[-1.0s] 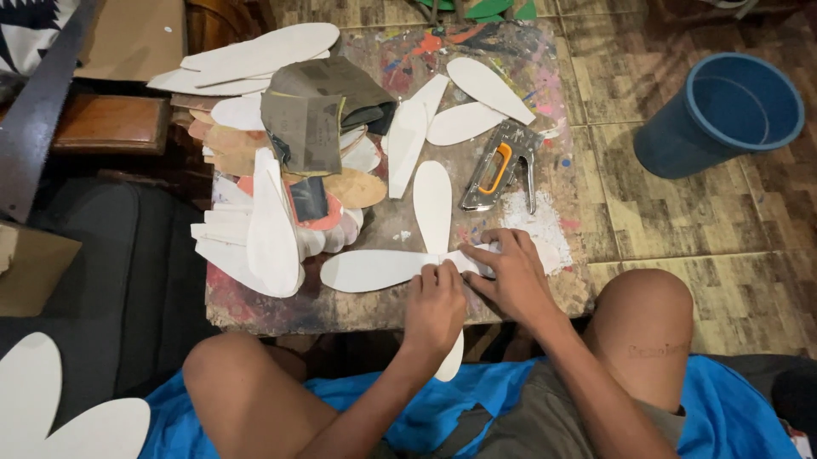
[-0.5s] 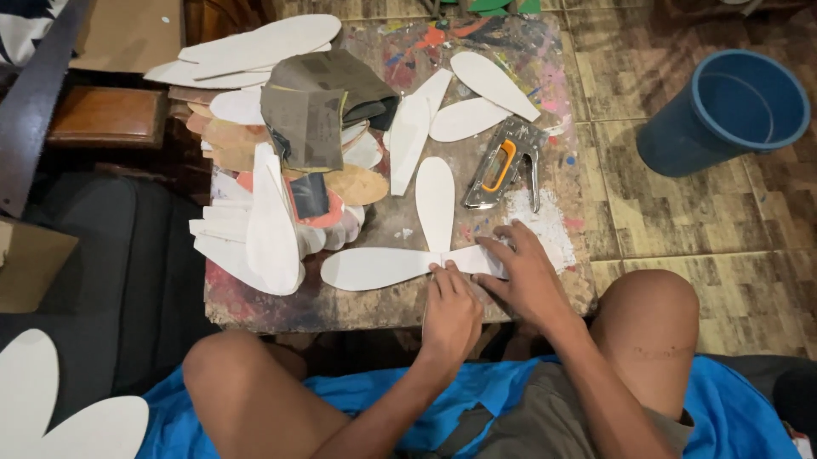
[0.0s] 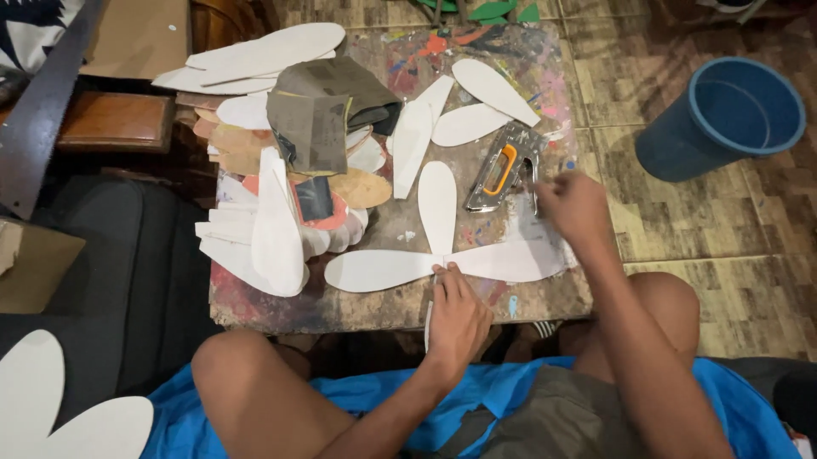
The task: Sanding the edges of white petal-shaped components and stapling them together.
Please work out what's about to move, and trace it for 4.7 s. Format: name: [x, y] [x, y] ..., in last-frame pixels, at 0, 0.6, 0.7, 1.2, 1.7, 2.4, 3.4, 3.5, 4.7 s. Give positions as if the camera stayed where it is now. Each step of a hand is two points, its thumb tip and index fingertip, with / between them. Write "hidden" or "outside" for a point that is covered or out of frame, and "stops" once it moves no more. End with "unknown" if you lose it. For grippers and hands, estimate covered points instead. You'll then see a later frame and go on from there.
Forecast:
metal staple gun with orange handle: [503, 168] [523, 160] [542, 145] [529, 136] [475, 223] [460, 231] [455, 227] [452, 227] [451, 234]
left hand: [471, 299]/[457, 268] [487, 299]/[459, 270] [488, 301]/[459, 271] [484, 306]/[458, 267] [485, 310]/[455, 270] stops
right hand: [534, 185]/[552, 186] [518, 155]/[534, 162] [537, 146]/[540, 155] [529, 166]/[532, 145] [495, 225]/[488, 213] [479, 225]/[468, 219] [467, 246]/[470, 207] [466, 245]/[466, 209] [459, 239]/[467, 210]

